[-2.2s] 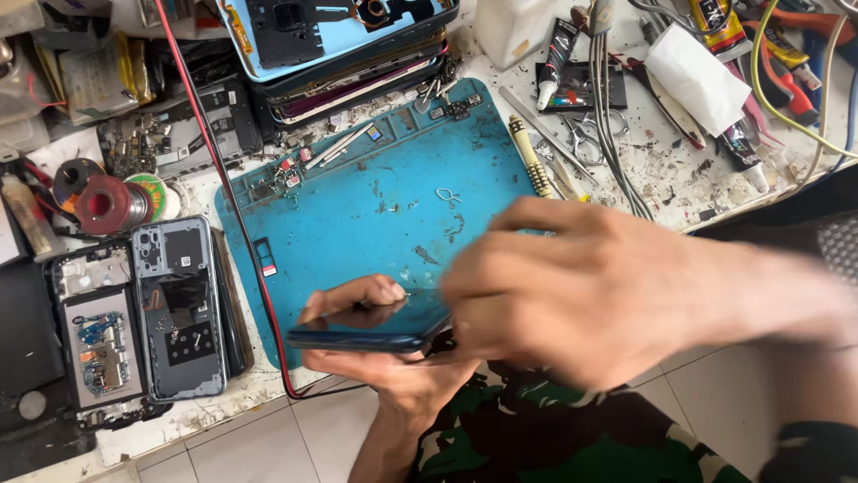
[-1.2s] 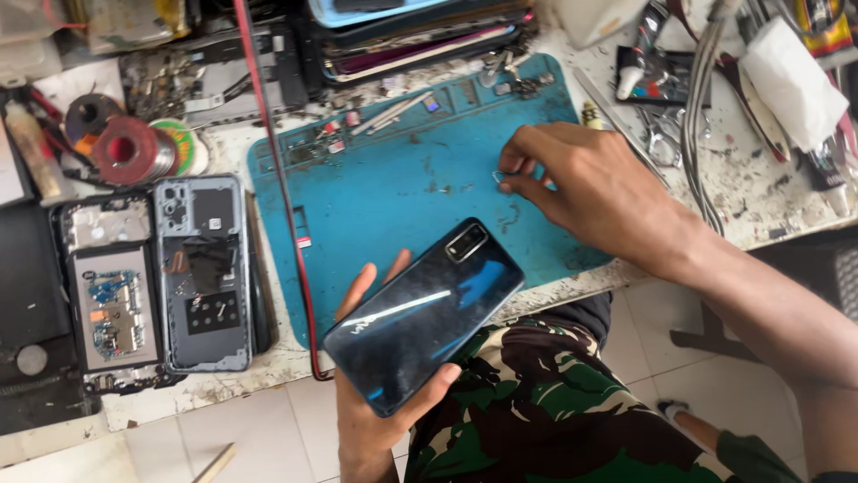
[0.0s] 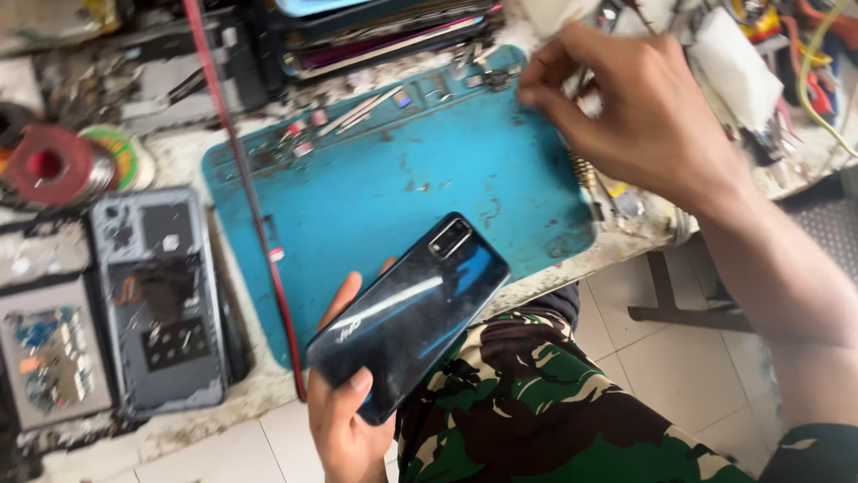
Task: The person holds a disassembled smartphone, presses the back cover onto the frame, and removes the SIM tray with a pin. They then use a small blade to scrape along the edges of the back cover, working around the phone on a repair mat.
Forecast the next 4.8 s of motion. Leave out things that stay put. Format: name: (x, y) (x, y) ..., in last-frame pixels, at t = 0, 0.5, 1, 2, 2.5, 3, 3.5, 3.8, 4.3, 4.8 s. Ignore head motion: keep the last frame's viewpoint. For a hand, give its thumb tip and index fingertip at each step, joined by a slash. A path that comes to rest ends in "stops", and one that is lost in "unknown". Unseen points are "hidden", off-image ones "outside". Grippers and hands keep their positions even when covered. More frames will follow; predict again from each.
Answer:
dark blue Vivo smartphone: (409, 317) (486, 255) (448, 297) (436, 243) (464, 341) (469, 345) (468, 343) (471, 343) (476, 292) (457, 323)
small flat metal pry blade: (621, 196) (621, 196) (621, 196) (641, 223) (569, 198) (556, 201) (545, 202) (544, 202) (571, 171) (542, 218)
left hand: (368, 374)/(358, 275) (429, 378)/(427, 281) (479, 349)/(477, 289) (445, 317)/(445, 259) (522, 418)/(374, 257) (516, 425)/(371, 264) (521, 407)/(371, 267) (521, 406)/(370, 264) (394, 317)/(441, 270) (452, 348)/(426, 307)
right hand: (537, 102)/(538, 86) (540, 225)/(553, 113) (597, 165)/(615, 139) (620, 244)/(594, 204) (563, 250)/(526, 246) (553, 247)/(519, 247) (548, 239)/(512, 245) (552, 240)/(503, 236) (545, 221)/(516, 169) (553, 218)/(489, 226)

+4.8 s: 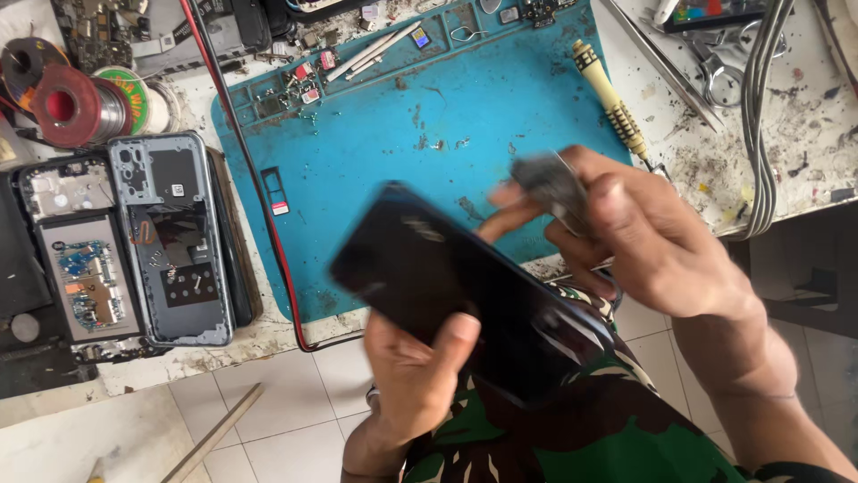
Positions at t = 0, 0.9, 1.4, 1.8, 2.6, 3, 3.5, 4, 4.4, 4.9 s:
dark blue Vivo smartphone: (469, 293) (435, 245) (428, 250) (441, 248) (453, 271) (464, 291) (465, 292) (468, 285) (465, 279) (457, 254)
small flat metal pry blade: (560, 195) (559, 216) (529, 176) (530, 121) (525, 174) (545, 167) (551, 188) (541, 194) (532, 190) (526, 167)
left hand: (460, 317)/(439, 272) (433, 291)/(404, 244) (424, 297)/(305, 248) (456, 315)/(350, 232) (496, 317)/(420, 233) (509, 333)/(431, 258) (512, 338)/(430, 260) (509, 337)/(435, 251) (508, 329)/(431, 245) (493, 313)/(381, 221)
right hand: (573, 197)/(505, 195) (541, 250)/(552, 199) (546, 198)/(534, 158) (552, 167)/(530, 119) (515, 222)/(488, 186) (524, 227)/(502, 189) (556, 236)/(507, 209) (540, 232)/(503, 212) (527, 230)/(497, 208) (520, 219)/(479, 191)

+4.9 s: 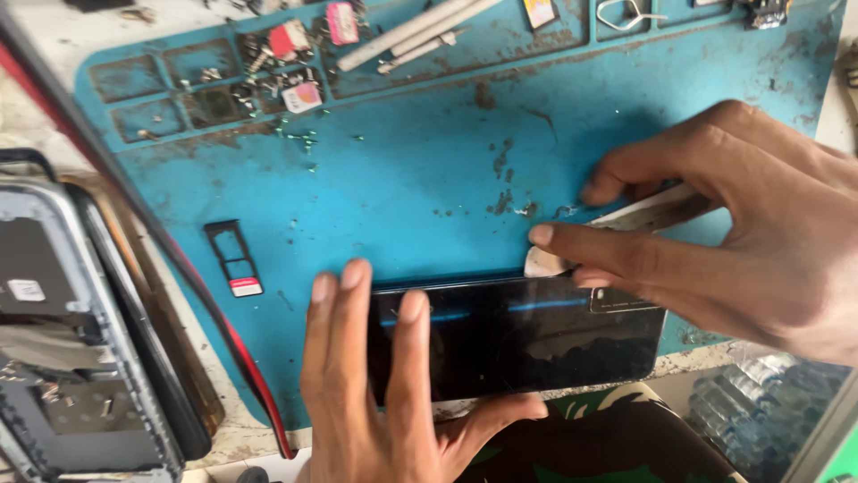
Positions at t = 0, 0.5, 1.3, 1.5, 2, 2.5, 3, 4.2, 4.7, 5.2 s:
dark blue Vivo smartphone: (509, 335) (512, 333) (520, 330) (518, 332) (518, 333) (524, 328) (519, 325) (633, 467) (611, 464) (610, 462)
small flat metal pry blade: (623, 224) (584, 222) (519, 226) (497, 231) (478, 229) (450, 220) (436, 205) outside outside outside
left hand: (540, 400)/(408, 292) (495, 381)/(339, 316) (503, 391)/(360, 304) (501, 390)/(358, 307) (502, 391)/(364, 314) (500, 386)/(372, 303) (505, 371)/(337, 324) (717, 431)/(454, 462) (698, 438)/(460, 470) (689, 414)/outside
right hand: (591, 283)/(547, 246) (572, 272)/(521, 240) (524, 277)/(441, 251) (511, 277)/(425, 253) (495, 277)/(407, 257) (486, 255)/(387, 245) (458, 271)/(390, 248) (780, 465)/outside outside outside

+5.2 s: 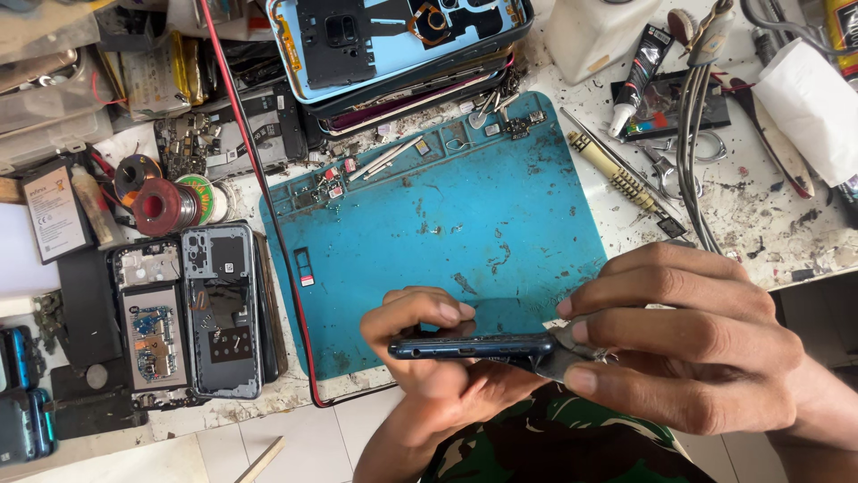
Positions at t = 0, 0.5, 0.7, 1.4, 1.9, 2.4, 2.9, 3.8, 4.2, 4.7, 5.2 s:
dark blue Vivo smartphone: (473, 345) (479, 337) (476, 337) (479, 306) (447, 298) (447, 298) (436, 295) stops
small flat metal pry blade: (597, 357) (605, 325) (615, 324) (622, 311) (581, 287) (581, 297) (584, 299) (582, 296) (574, 292) (570, 286) (567, 289)
left hand: (567, 354)/(456, 349) (557, 346)/(512, 365) (555, 340)/(515, 362) (550, 319)/(506, 332) (498, 317)/(451, 213) (502, 327)/(482, 214) (512, 338)/(483, 219) (544, 318)/(490, 258) (544, 323)/(491, 283) (542, 323)/(484, 304) (537, 316)/(484, 295)
right hand: (570, 362)/(573, 369) (570, 341)/(588, 333) (588, 336)/(588, 329) (598, 320)/(578, 305) (582, 317)/(549, 276) (565, 308)/(547, 280) (572, 317)/(548, 287) (569, 313)/(546, 278) (562, 310)/(541, 273) stops

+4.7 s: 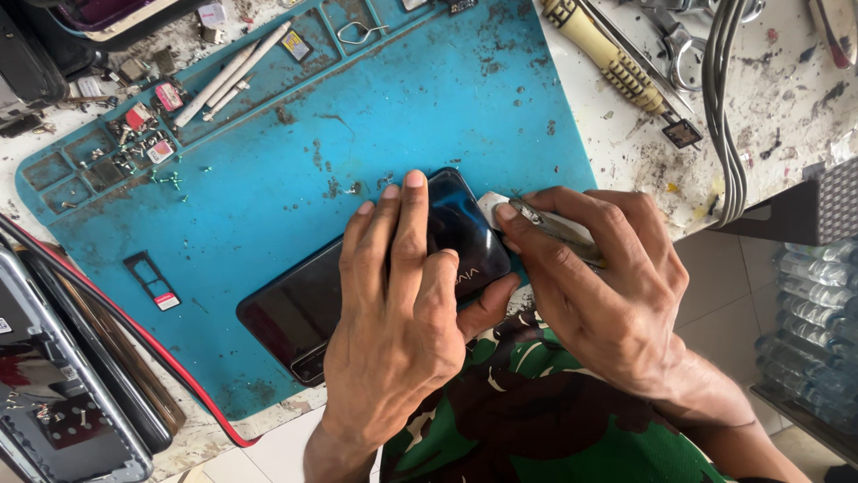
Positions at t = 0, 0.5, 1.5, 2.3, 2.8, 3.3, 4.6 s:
dark blue Vivo smartphone: (377, 276) (374, 275) (378, 278) (376, 273) (389, 275) (386, 279) (394, 283)
small flat metal pry blade: (544, 224) (540, 228) (533, 209) (505, 149) (545, 179) (547, 185) (517, 172)
left hand: (511, 272)/(437, 261) (506, 267)/(435, 253) (513, 278)/(434, 286) (514, 270)/(439, 213) (461, 355)/(366, 229) (410, 333)/(286, 249) (407, 336)/(280, 274)
right hand: (526, 248)/(505, 211) (524, 250)/(504, 214) (508, 229)/(485, 186) (513, 183)/(477, 158) (546, 212)/(508, 191) (569, 233)/(508, 201) (570, 194)/(486, 191)

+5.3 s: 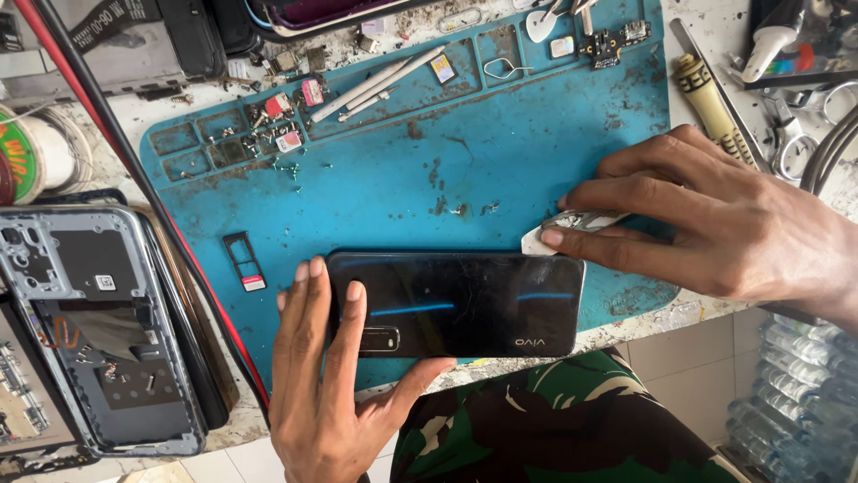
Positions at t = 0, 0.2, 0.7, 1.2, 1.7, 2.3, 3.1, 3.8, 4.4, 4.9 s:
dark blue Vivo smartphone: (453, 303) (453, 304) (454, 304) (456, 305) (455, 301) (439, 294) (442, 285) (437, 287) (432, 286) (436, 296)
small flat metal pry blade: (579, 223) (569, 223) (538, 220) (517, 219) (497, 214) (458, 202) (511, 193) (606, 218) (594, 250) (588, 243)
left hand: (445, 357)/(353, 284) (445, 356)/(353, 284) (449, 353)/(356, 282) (451, 354)/(357, 280) (450, 352)/(357, 279) (438, 337)/(342, 273) (477, 342)/(408, 226) (506, 344)/(483, 233) (505, 353)/(499, 235) (505, 354)/(496, 237)
right hand: (621, 262)/(548, 230) (615, 259)/(535, 228) (585, 244)/(501, 229) (564, 245)/(482, 227) (550, 237)/(467, 229) (510, 233)/(434, 219) (545, 232)/(484, 225) (606, 263)/(580, 234) (580, 268)/(573, 242) (581, 272)/(575, 232)

